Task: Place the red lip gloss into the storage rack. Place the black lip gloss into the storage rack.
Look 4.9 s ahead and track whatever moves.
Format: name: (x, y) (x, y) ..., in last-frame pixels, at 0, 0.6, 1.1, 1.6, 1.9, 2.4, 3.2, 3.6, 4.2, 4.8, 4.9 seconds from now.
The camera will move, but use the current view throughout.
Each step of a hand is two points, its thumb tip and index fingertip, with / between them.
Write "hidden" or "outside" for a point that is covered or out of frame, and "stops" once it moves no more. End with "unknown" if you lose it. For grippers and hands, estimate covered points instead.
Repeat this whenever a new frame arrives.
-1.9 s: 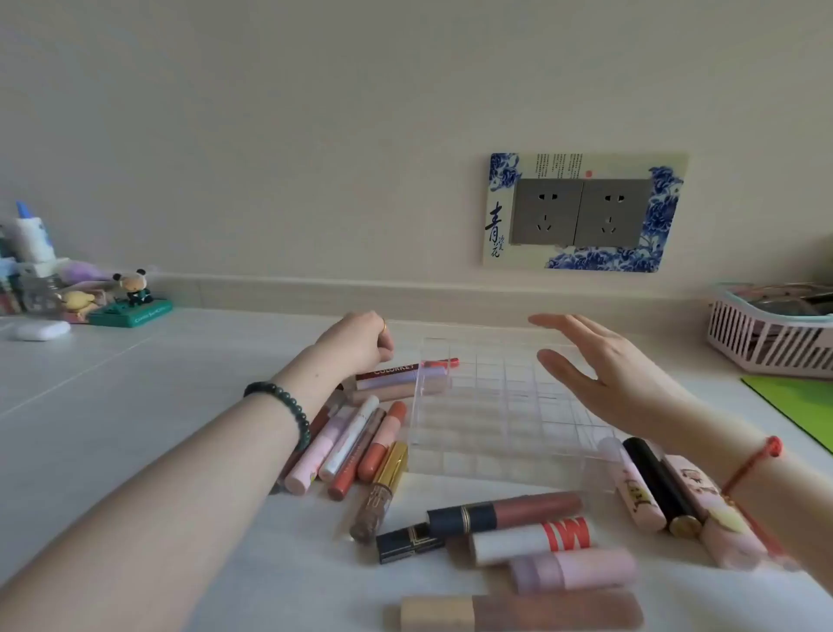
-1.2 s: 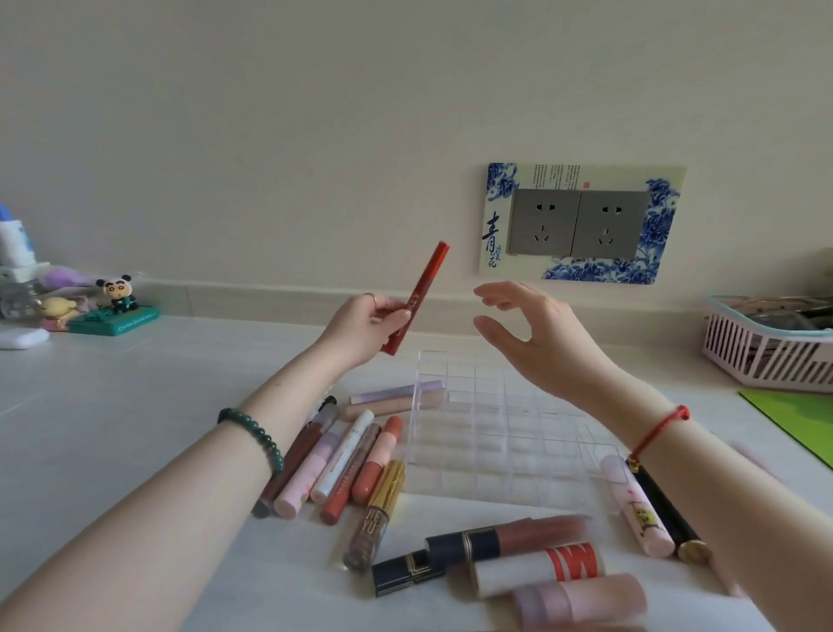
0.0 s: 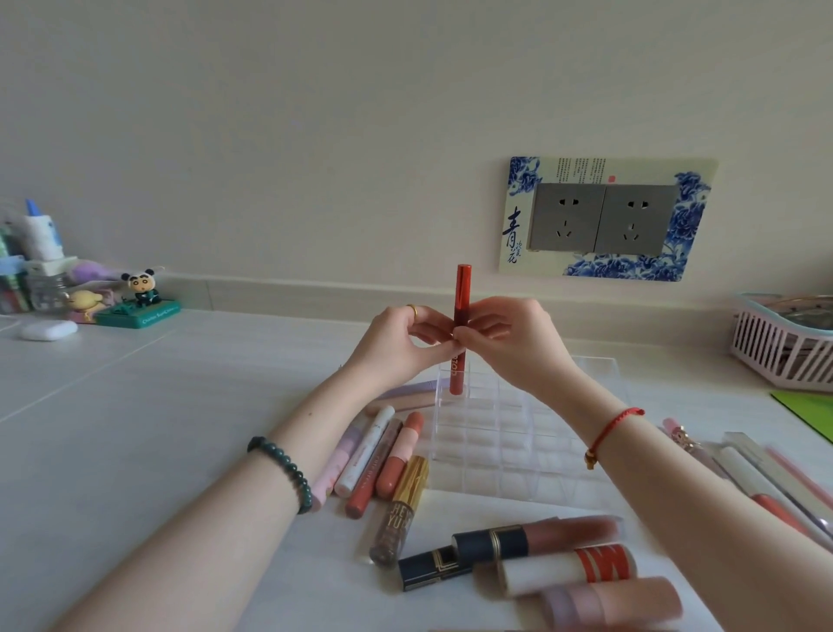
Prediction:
black Colorkey lip gloss: hidden hidden (273, 457) (273, 457) (258, 468) (260, 401) (428, 297) (488, 288) (490, 329) stops
left hand: (469, 342)/(463, 332) (465, 349)/(463, 334) (406, 290)/(404, 264) (287, 425)/(300, 412) (280, 429)/(296, 415) (242, 404)/(256, 377) (427, 320)/(433, 300) (500, 292)/(492, 281) (483, 331)/(479, 307) (482, 337)/(481, 317) (480, 338)/(480, 318)
right hand: (458, 332)/(452, 319) (453, 339)/(448, 323) (480, 282)/(486, 247) (335, 363)/(327, 337) (286, 406)/(279, 391) (305, 408)/(295, 408) (427, 296)/(429, 284) (487, 282)/(485, 275) (490, 324)/(487, 317) (489, 335)/(486, 322) (487, 337)/(485, 321)

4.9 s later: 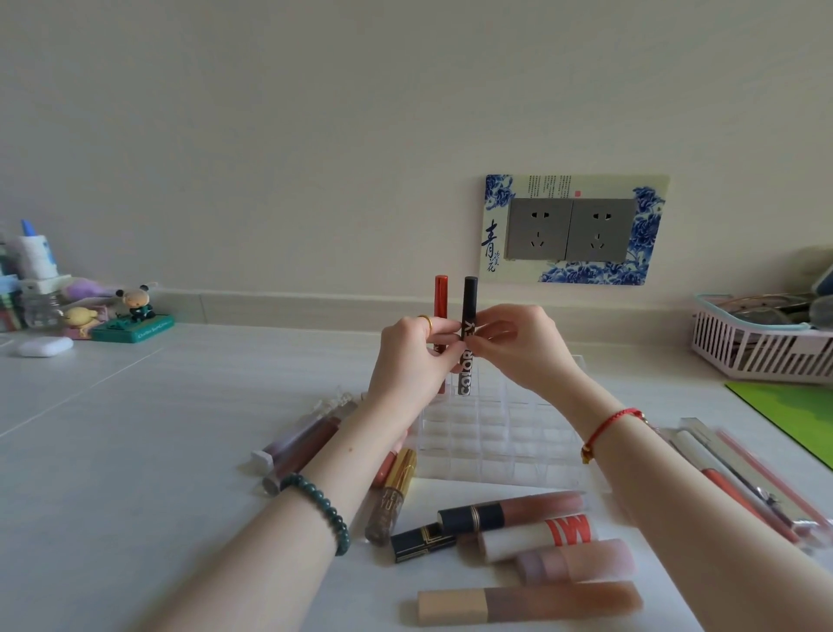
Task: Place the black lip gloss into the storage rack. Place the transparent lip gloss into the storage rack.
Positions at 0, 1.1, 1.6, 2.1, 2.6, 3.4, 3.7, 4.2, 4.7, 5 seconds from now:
transparent lip gloss with figurine cap: (299, 435) (299, 435) (297, 411) (310, 375) (450, 322) (498, 343) (498, 348) (497, 358) stops
left hand: (460, 340)/(460, 322) (312, 411)/(302, 405) (300, 406)/(294, 417) (332, 376)/(337, 361) (442, 325)/(443, 307) (424, 401)/(424, 391) (428, 405)/(425, 395) (393, 373)/(400, 378) (342, 385)/(350, 378) (331, 410)/(328, 408)
right hand: (467, 339)/(465, 325) (357, 380)/(354, 366) (328, 388)/(334, 372) (340, 353)/(346, 342) (465, 293)/(462, 276) (496, 317)/(490, 308) (491, 322)/(487, 312) (502, 316)/(514, 286) (551, 370)/(547, 352) (594, 438)/(592, 431)

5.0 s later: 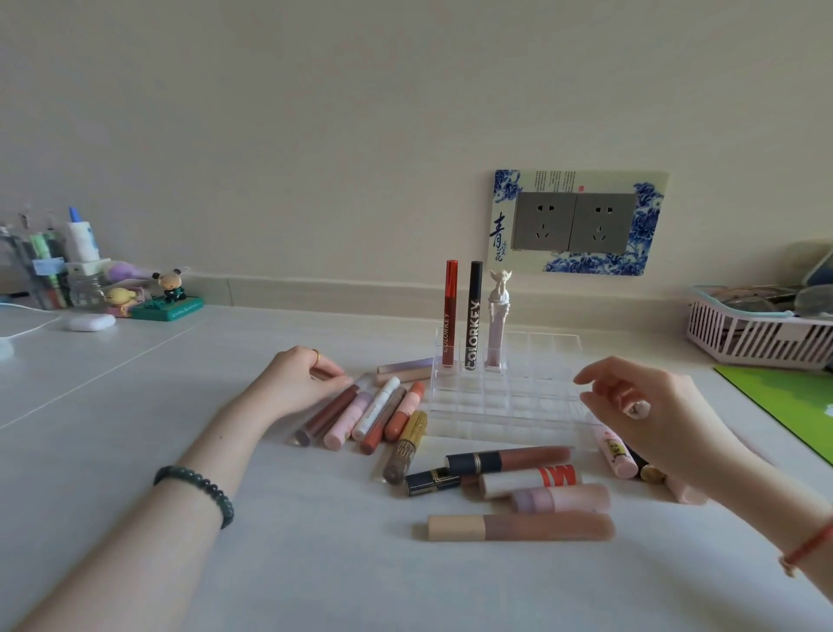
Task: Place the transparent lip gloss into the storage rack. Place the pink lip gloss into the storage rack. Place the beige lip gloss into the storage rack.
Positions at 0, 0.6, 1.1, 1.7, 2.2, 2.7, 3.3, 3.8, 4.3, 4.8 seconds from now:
rose pink lip gloss with clear cap: (329, 412) (327, 399) (421, 300) (445, 312) (450, 319) (449, 337) stops
beige lip gloss: (521, 526) (521, 526) (521, 526) (521, 526) (521, 526) (521, 526) (521, 526) (521, 526) (503, 522) (525, 382)
left hand: (352, 379)/(348, 378) (354, 379)/(350, 371) (419, 292)/(424, 273) (440, 312)/(439, 286) (450, 318)/(448, 294) (449, 331)/(444, 311) (440, 325)/(435, 305) (476, 485)/(471, 454) (473, 534)/(475, 501) (504, 347)/(513, 317)
right hand: (582, 402)/(579, 392) (570, 409)/(561, 401) (475, 345)/(468, 319) (446, 320)/(441, 314) (453, 324)/(445, 318) (453, 338)/(446, 338) (459, 331)/(461, 308) (510, 451)/(495, 423) (504, 537)/(498, 514) (519, 392)/(522, 387)

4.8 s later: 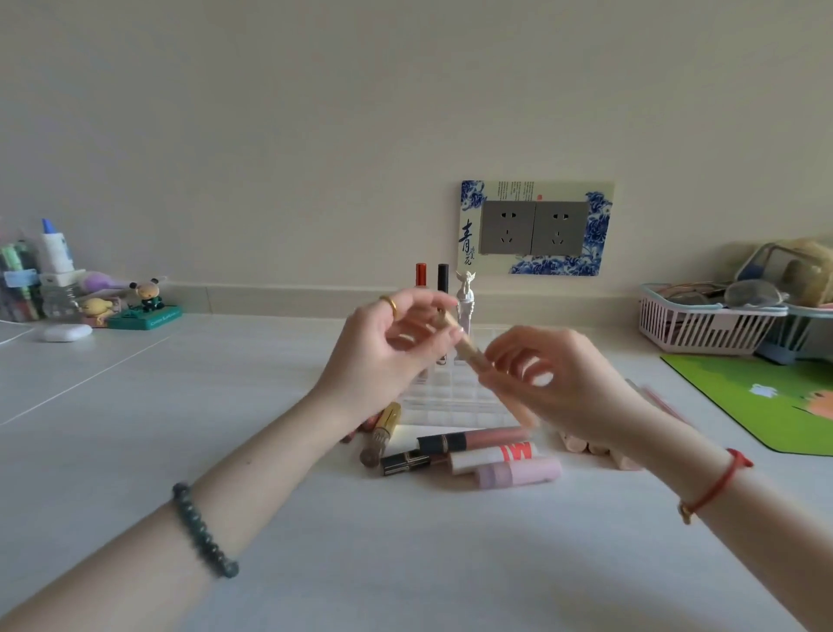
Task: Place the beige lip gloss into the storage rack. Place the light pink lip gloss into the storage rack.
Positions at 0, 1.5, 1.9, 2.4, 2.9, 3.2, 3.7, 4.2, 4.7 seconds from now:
beige lip gloss: (484, 367) (488, 311) (487, 310) (493, 305) stops
light pink frosted lip gloss: (668, 408) (668, 408) (668, 408) (668, 408) (668, 408) (668, 408) (704, 428) (611, 338) (494, 320)
left hand: (461, 334)/(467, 308) (475, 329)/(483, 302) (477, 329)/(482, 300) (483, 337)/(482, 312) (550, 350)/(569, 330) (600, 373)/(616, 357) (596, 379)/(615, 363) (615, 367)/(596, 344) (494, 337)/(498, 322)
right hand: (475, 374)/(479, 370) (483, 314)/(488, 308) (482, 316)/(487, 311) (500, 311)/(506, 296) (639, 353)/(640, 338) (645, 387)/(658, 386) (655, 387)/(674, 390) (595, 319)/(607, 300) (487, 321)/(487, 299)

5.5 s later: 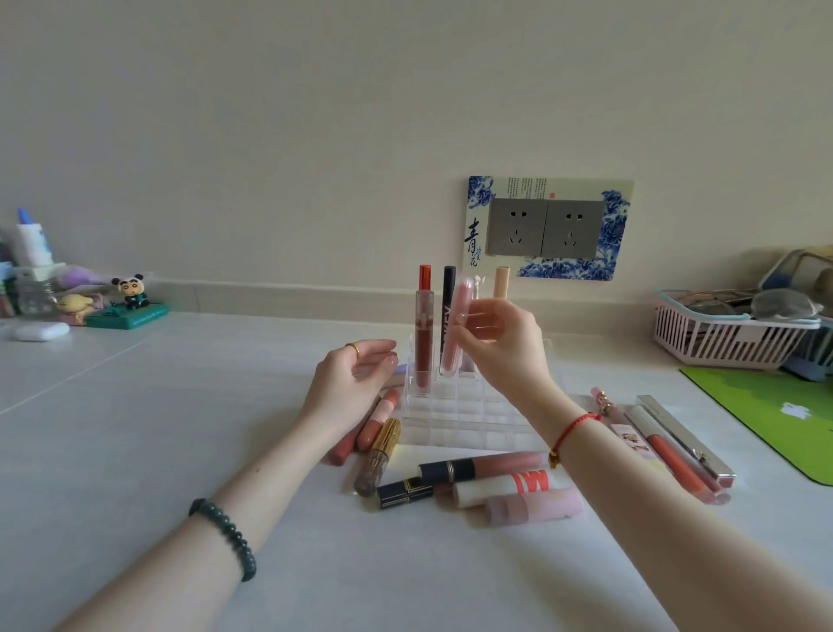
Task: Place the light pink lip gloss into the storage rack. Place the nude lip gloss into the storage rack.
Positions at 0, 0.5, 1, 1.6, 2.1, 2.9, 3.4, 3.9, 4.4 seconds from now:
light pink frosted lip gloss: (457, 327) (449, 343) stops
nude lip gloss with pink cap and charm: (612, 413) (612, 413) (612, 413) (612, 413) (597, 369) (567, 278) (523, 316) (519, 323) (520, 324)
left hand: (393, 355)/(397, 341) (396, 369)/(401, 360) (401, 384)/(410, 369) (404, 393)/(411, 373) stops
right hand: (453, 326)/(459, 306) (448, 340)/(454, 326) (446, 340)/(457, 325) (571, 316)/(576, 303) (592, 392)/(601, 386) (563, 236)/(563, 223) (517, 281)/(516, 270) (512, 293)/(512, 275) (515, 301)/(516, 274)

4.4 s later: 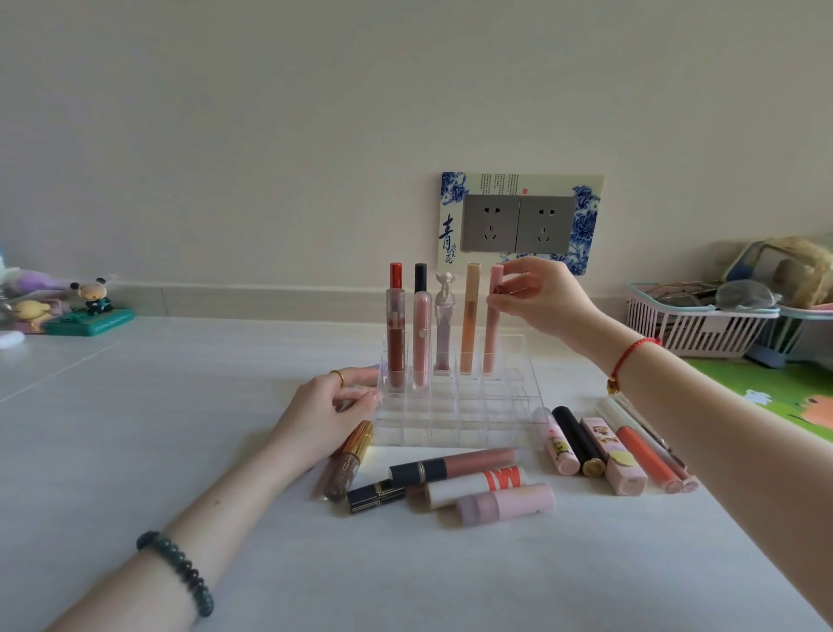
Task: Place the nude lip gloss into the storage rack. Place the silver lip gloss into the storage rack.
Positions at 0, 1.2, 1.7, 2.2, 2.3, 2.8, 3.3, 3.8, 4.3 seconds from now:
silver square lip gloss: (655, 435) (655, 429) (633, 337) (540, 286) (534, 290) (518, 324) stops
left hand: (378, 392)/(387, 372) (378, 402)/(386, 377) (381, 401)/(388, 378) (379, 400)/(387, 375) (380, 399)/(386, 375) (381, 398)/(382, 370) (381, 396)/(383, 369) (372, 385)/(378, 371) (324, 344)/(333, 351)
right hand: (487, 298)/(488, 270) (626, 407)/(642, 418) (620, 316)/(621, 312) (532, 270)/(531, 260) (529, 274)/(528, 264) (514, 309)/(515, 302) (513, 315)/(517, 303) (530, 287)/(530, 266) (411, 469)/(395, 434)

